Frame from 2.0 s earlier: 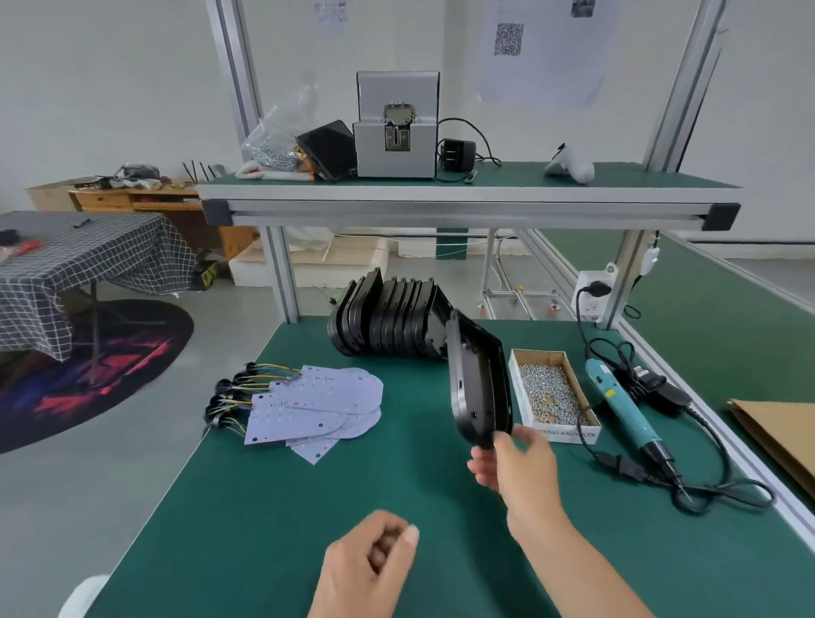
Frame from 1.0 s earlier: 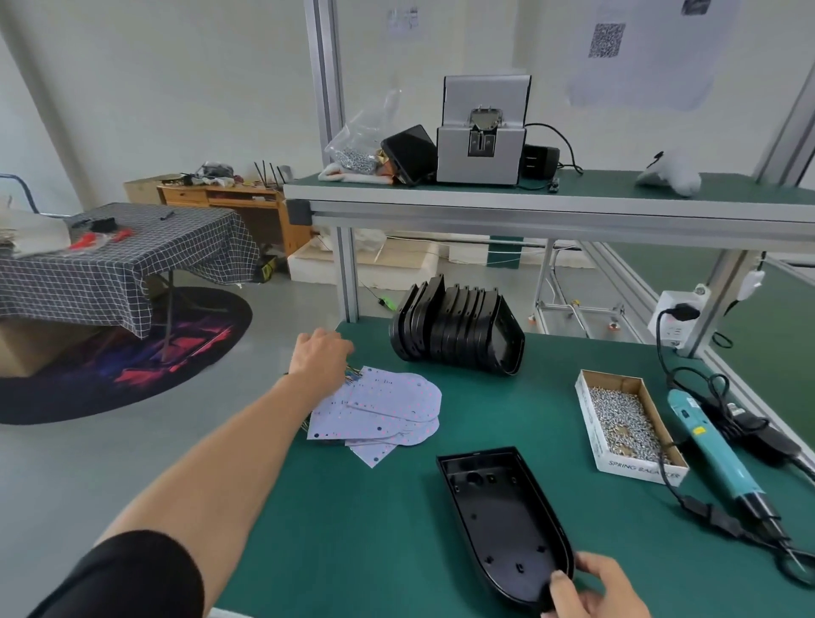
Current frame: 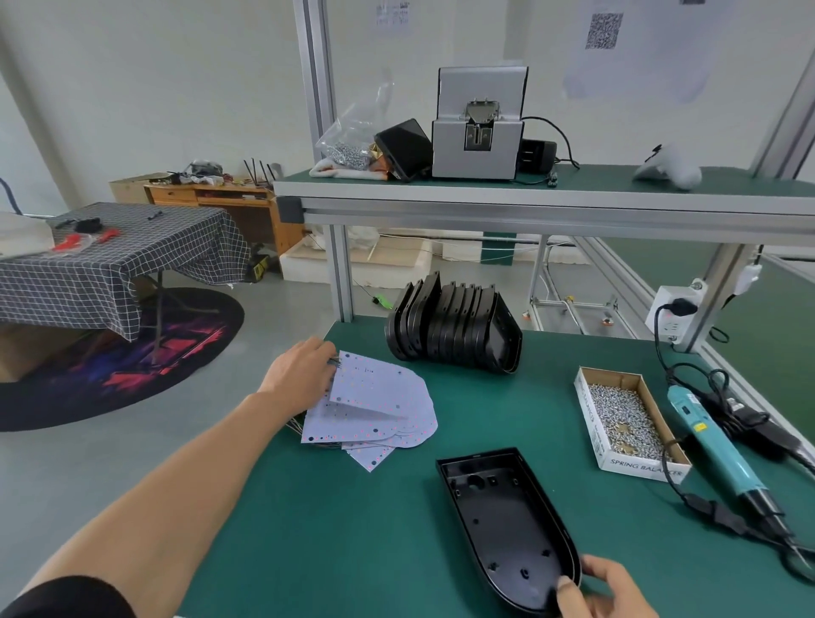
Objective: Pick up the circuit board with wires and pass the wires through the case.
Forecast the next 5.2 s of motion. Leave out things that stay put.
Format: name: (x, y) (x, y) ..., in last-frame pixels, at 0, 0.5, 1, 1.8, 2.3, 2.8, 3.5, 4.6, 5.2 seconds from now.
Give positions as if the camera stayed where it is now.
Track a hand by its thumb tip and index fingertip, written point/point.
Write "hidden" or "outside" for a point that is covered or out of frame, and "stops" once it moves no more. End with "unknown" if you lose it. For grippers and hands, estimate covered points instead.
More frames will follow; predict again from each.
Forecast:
black plastic case: (509, 528) (507, 528) (507, 531) (511, 533) (515, 538) (522, 547) (522, 547) (524, 561) (512, 534)
white circuit board with wires: (378, 387) (262, 257) (132, 204) (517, 304) (778, 515) (751, 598) (720, 611) outside outside
left hand: (326, 361)/(328, 359) (258, 304)/(271, 316) (97, 253)/(121, 261) (367, 263)/(383, 279) (624, 419)/(620, 441) (487, 461)/(480, 472) (254, 482)/(243, 504) (471, 485)/(440, 502) (469, 472)/(453, 460)
right hand: (557, 588)/(562, 572) (561, 596)/(562, 578) (556, 574)/(568, 569) (565, 579)/(568, 563) (482, 554)/(490, 515) (632, 390)/(608, 418) (525, 540)/(515, 565) (525, 457)/(531, 484) (533, 484)/(551, 504)

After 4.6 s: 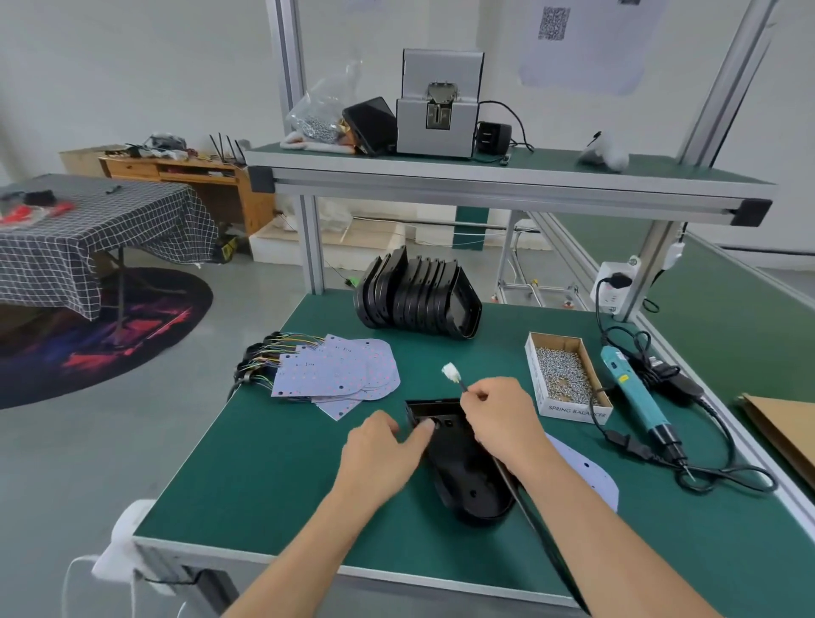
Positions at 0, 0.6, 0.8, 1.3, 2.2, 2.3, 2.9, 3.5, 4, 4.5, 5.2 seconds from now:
black plastic case: (461, 464) (452, 442) (442, 433) (462, 435) (437, 450) (442, 447) (493, 401) (469, 394) (464, 407) (451, 433) (433, 424)
white circuit board with wires: (588, 475) (588, 475) (588, 475) (588, 475) (588, 475) (588, 475) (588, 475) (588, 475) (588, 475) (565, 501) (539, 495)
left hand: (426, 424)/(400, 440) (424, 412)/(412, 404) (419, 407)/(409, 391) (437, 409)/(433, 390) (397, 372)/(433, 388) (399, 374)/(431, 395) (315, 415)/(321, 423) (350, 360)/(357, 348) (427, 325)/(428, 381) (418, 350)/(435, 361) (396, 338)/(434, 363)
right hand: (473, 399)/(477, 420) (476, 417)/(489, 430) (476, 401)/(477, 412) (452, 374)/(461, 388) (439, 404)/(426, 399) (460, 394)/(452, 379) (535, 346)/(520, 334) (504, 334)/(487, 327) (497, 356)/(480, 351) (479, 383)/(464, 379) (517, 432)/(504, 428)

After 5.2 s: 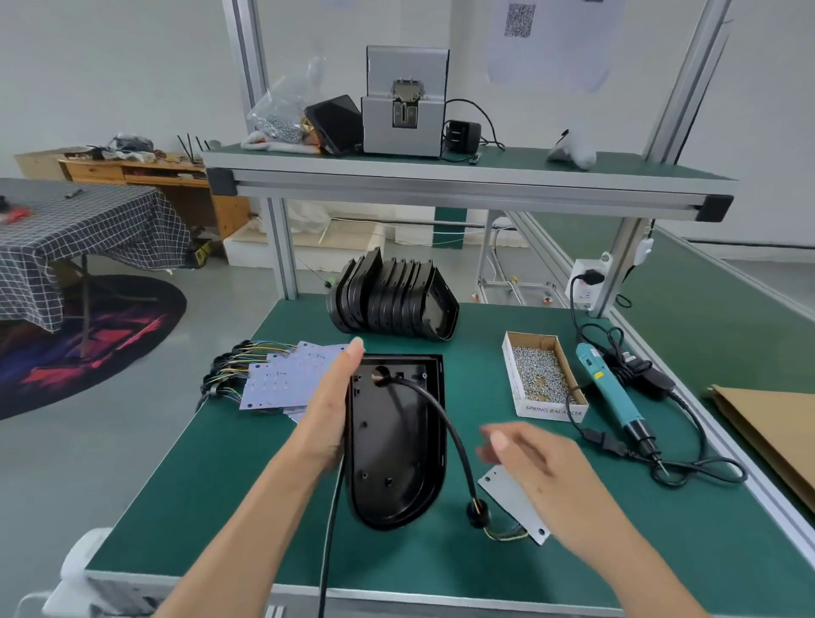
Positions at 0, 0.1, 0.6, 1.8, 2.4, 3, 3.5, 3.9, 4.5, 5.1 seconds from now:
black plastic case: (396, 440) (387, 424) (371, 413) (382, 455) (409, 465) (413, 480) (418, 484) (419, 487) (415, 481) (437, 487)
white circuit board with wires: (514, 502) (532, 466) (532, 465) (541, 465) (522, 448) (539, 461) (533, 455) (530, 453) (524, 446) (491, 438)
left hand: (363, 346)/(405, 370) (348, 331)/(395, 352) (327, 319)/(376, 340) (410, 375)/(392, 407) (378, 340)/(389, 377) (402, 343)/(367, 396) (407, 350)/(375, 401) (397, 360)/(379, 415) (394, 357)/(367, 402) (410, 360)/(387, 410)
right hand: (490, 438)/(478, 434) (488, 485)/(477, 469) (456, 475)/(448, 464) (410, 416)/(411, 394) (410, 396)/(413, 380) (417, 402)/(424, 401) (427, 399)/(427, 401) (419, 409)/(415, 403) (418, 416)/(403, 407) (455, 416)/(444, 401)

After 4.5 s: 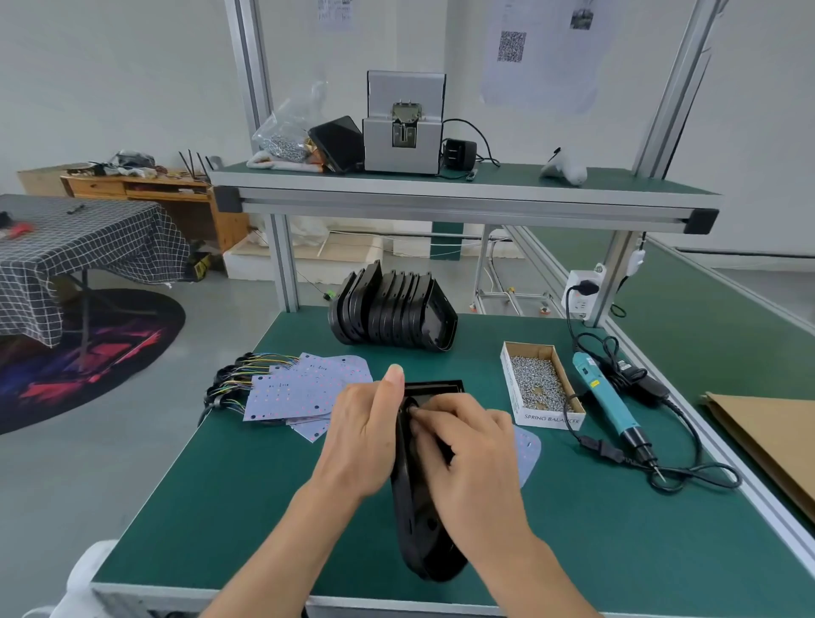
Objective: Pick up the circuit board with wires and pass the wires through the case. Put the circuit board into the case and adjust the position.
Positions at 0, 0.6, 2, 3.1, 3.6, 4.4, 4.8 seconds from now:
black plastic case: (419, 487) (440, 493) (405, 462) (420, 428) (420, 426) (416, 416) (433, 426)
white circuit board with wires: (523, 452) (491, 445) (470, 474) (434, 440) (432, 439) (423, 421) (436, 428)
left hand: (398, 367)/(372, 411) (412, 370)/(390, 419) (352, 357)/(374, 359) (371, 367)/(387, 370) (422, 419)/(415, 397) (404, 397)/(406, 388) (424, 407)/(421, 389)
right hand: (420, 424)/(406, 415) (456, 423)/(445, 409) (476, 430)/(477, 443) (463, 396)/(462, 398) (459, 398)/(457, 394) (469, 470)/(469, 444) (461, 468)/(463, 452)

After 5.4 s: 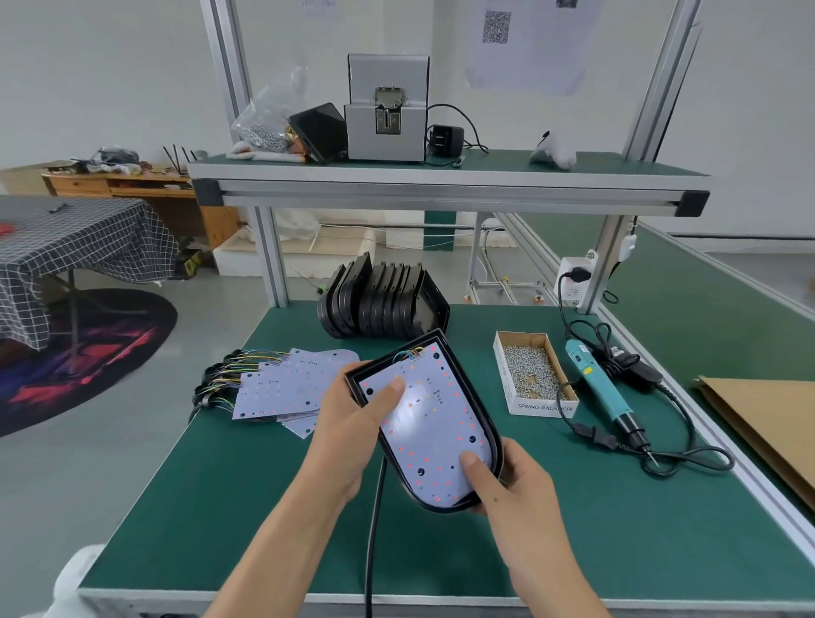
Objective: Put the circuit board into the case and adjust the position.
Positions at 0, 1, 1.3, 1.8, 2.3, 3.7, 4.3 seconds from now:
black plastic case: (427, 420) (438, 443) (458, 446) (463, 431) (460, 450) (445, 486) (451, 490)
white circuit board with wires: (428, 423) (437, 445) (459, 441) (465, 423) (456, 447) (441, 486) (449, 490)
left hand: (402, 383)/(391, 369) (413, 381)/(404, 377) (382, 372)/(419, 380) (411, 388)/(419, 392) (404, 420)/(435, 396) (414, 392)/(436, 415) (435, 413)/(448, 411)
right hand: (465, 458)/(463, 457) (463, 463)/(461, 460) (474, 466)/(452, 464) (486, 455)/(464, 456) (480, 474)/(463, 463) (442, 392)/(447, 404) (446, 403)/(453, 408)

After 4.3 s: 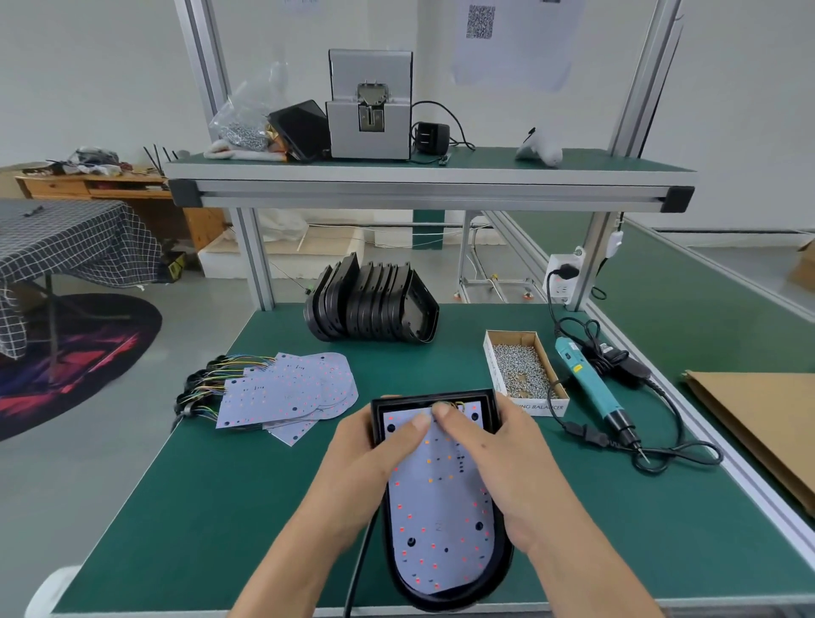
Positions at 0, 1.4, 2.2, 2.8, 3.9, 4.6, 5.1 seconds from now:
black plastic case: (442, 497) (434, 503) (433, 506) (443, 494) (413, 444) (416, 464) (420, 471)
white circuit board with wires: (439, 497) (433, 503) (432, 506) (440, 495) (413, 445) (416, 465) (419, 472)
left hand: (424, 418)/(437, 416) (410, 419)/(411, 412) (412, 420)/(417, 415) (410, 415)/(422, 402) (370, 378)/(368, 392) (383, 381)/(376, 387) (386, 390)/(381, 382)
right hand: (435, 407)/(443, 412) (443, 411)/(440, 420) (440, 417)/(437, 421) (462, 402)/(455, 422) (447, 472)/(445, 472) (451, 489)/(446, 491) (456, 498)/(445, 491)

